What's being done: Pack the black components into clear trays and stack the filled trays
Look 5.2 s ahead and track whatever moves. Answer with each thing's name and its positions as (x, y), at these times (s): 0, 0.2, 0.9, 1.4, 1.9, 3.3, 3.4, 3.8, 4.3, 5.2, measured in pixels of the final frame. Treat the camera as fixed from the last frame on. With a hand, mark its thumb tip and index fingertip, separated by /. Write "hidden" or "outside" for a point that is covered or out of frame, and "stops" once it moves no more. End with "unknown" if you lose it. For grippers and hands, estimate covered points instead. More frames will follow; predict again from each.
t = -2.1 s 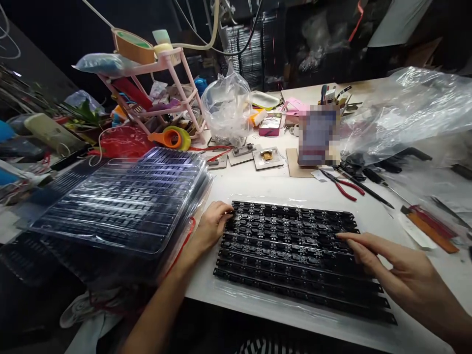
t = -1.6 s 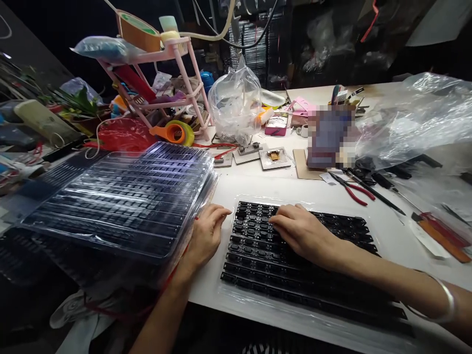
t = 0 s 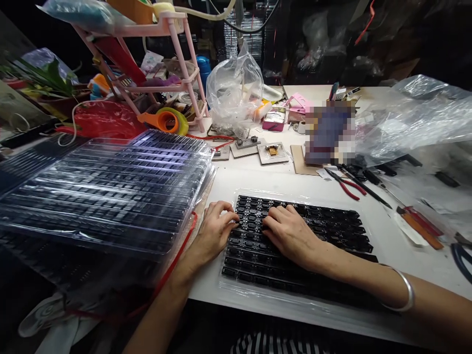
left hand: (235, 221)/(240, 222) (234, 222)/(238, 224) (235, 223)/(236, 227) (237, 219)/(239, 225) (233, 213)/(235, 217) (283, 245)/(292, 234) (287, 246)/(295, 236) (302, 250)/(299, 239) (313, 250)/(312, 240) (320, 255)/(325, 244)
right hand: (266, 228)/(268, 231) (267, 227)/(268, 231) (253, 225)/(252, 230) (299, 203)/(291, 206) (299, 216)/(285, 216) (344, 224)/(328, 225) (355, 220)/(339, 220) (404, 223)/(384, 220) (378, 250)/(356, 246) (397, 255)/(377, 257)

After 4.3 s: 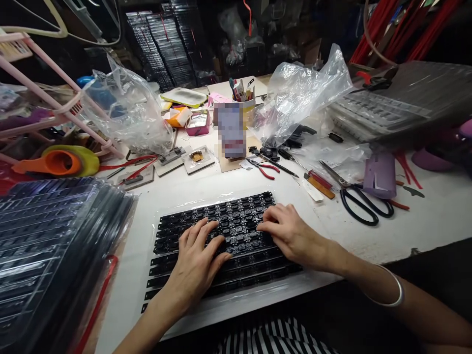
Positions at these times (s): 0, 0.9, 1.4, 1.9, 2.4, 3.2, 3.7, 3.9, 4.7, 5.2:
batch of black component strips: (223, 242) (223, 242) (224, 242) (226, 244) (223, 246) (220, 251) (221, 250) (215, 255) stops
left hand: (225, 251)/(226, 241) (228, 254)/(232, 241) (260, 257)/(257, 244) (170, 264)/(180, 251) (135, 301)/(146, 286) (178, 251)/(188, 247) (188, 243)/(196, 242) (158, 256)/(163, 248) (138, 271)/(159, 260) (126, 284)/(144, 270)
right hand: (274, 228)/(260, 231) (291, 225)/(280, 232) (302, 221)/(287, 223) (265, 219)/(256, 223) (253, 219)/(253, 221) (227, 244)/(232, 246) (238, 242)/(241, 244) (254, 247)/(252, 246) (310, 263)/(302, 251) (308, 259)/(300, 250)

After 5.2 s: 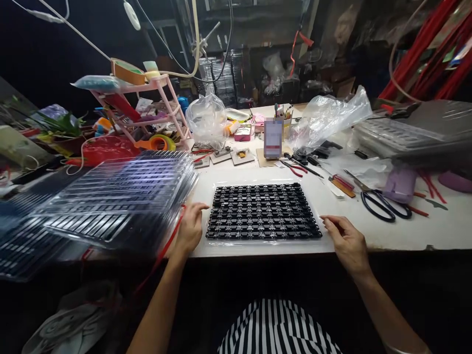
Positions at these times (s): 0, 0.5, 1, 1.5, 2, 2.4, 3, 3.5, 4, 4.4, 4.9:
clear ribbed plastic tray: (122, 193) (122, 193) (122, 193) (122, 193) (122, 193) (122, 193) (123, 191) (181, 157) (200, 124) (237, 142) (238, 148)
left hand: (201, 212)/(209, 208) (204, 215)/(200, 206) (202, 213)/(200, 207) (199, 213)/(197, 210) (199, 214)/(198, 211) (201, 212)/(201, 209) (161, 200)/(169, 195) (227, 201)/(226, 197) (184, 172)/(186, 177) (176, 178)/(178, 181) (201, 176)/(197, 175)
right hand: (326, 218)/(320, 217) (311, 207)/(301, 198) (303, 207)/(296, 199) (311, 207)/(305, 201) (297, 177)/(292, 180) (298, 179)/(295, 177) (298, 184)/(295, 179) (286, 177)/(280, 167) (265, 161)/(266, 162) (304, 144)/(303, 146) (304, 166)/(304, 160)

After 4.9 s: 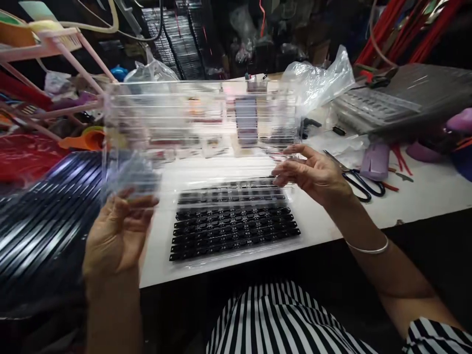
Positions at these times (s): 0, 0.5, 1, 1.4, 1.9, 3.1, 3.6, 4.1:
clear ribbed plastic tray: (203, 141) (239, 145) (260, 125) (212, 125) (267, 141) (234, 219) stops
left hand: (143, 196)/(141, 191) (190, 169)/(198, 158) (194, 194)/(198, 181) (90, 196)/(118, 178) (174, 217)/(179, 216) (161, 220)/(167, 211) (165, 223)/(171, 207) (203, 211)/(194, 195)
right hand: (284, 166)/(282, 155) (309, 159)/(290, 154) (247, 192)/(254, 182) (301, 175)/(299, 162) (324, 193)/(325, 184) (300, 233)/(295, 219) (300, 212)/(296, 207) (246, 215)/(241, 190)

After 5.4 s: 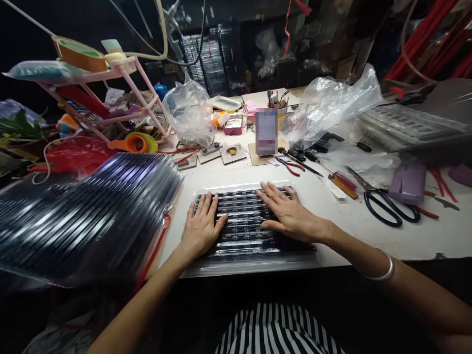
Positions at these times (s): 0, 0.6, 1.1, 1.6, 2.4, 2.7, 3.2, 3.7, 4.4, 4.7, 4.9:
clear ribbed plastic tray: (248, 226) (248, 226) (248, 226) (255, 257) (244, 185) (254, 214) (256, 220) (253, 219) (258, 216) (117, 154) (118, 191)
clear ribbed plastic tray: (248, 223) (250, 223) (251, 223) (254, 254) (245, 182) (254, 219) (257, 225) stops
batch of black component strips: (248, 224) (248, 224) (248, 224) (255, 255) (245, 186) (254, 217) stops
left hand: (226, 215)/(218, 195) (223, 218)/(220, 198) (197, 224)/(198, 208) (175, 278)/(194, 246) (175, 195)/(179, 188) (197, 204)/(195, 214) (198, 231)/(198, 223) (184, 212)/(192, 211) (173, 196)/(178, 210) (87, 224)/(104, 219) (86, 228)/(114, 215)
right hand: (259, 229)/(255, 197) (264, 217)/(255, 199) (271, 211)/(266, 195) (324, 237)/(300, 221) (309, 163)/(305, 167) (292, 184)/(301, 197) (307, 215)/(306, 205) (304, 216)/(304, 206) (335, 211)/(327, 200) (333, 213)/(330, 203) (293, 224)/(285, 215)

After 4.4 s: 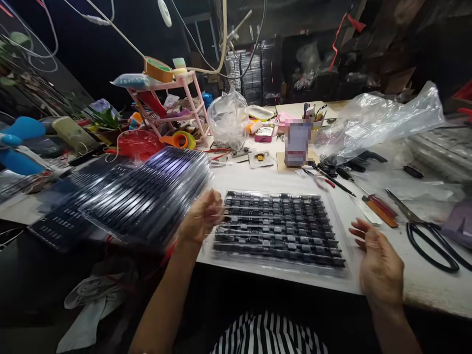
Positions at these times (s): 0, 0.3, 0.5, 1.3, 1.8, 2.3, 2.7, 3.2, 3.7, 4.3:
clear ribbed plastic tray: (279, 221) (171, 147) (165, 176) (164, 180) stops
left hand: (212, 186)/(213, 199) (147, 196)/(160, 194) (145, 199)/(164, 193) (219, 219)/(227, 216) (219, 216)/(227, 213) (223, 216)/(225, 218) (222, 217)/(225, 219) (215, 220)/(222, 217) (218, 229)/(225, 224) (214, 230)/(223, 223)
right hand: (367, 233)/(358, 220) (364, 235)/(361, 224) (317, 235)/(309, 225) (231, 256)/(233, 218) (235, 265)/(236, 222) (241, 248)/(248, 209) (261, 246)/(263, 212) (258, 252)/(258, 221) (266, 253)/(265, 223) (256, 257)/(253, 229)

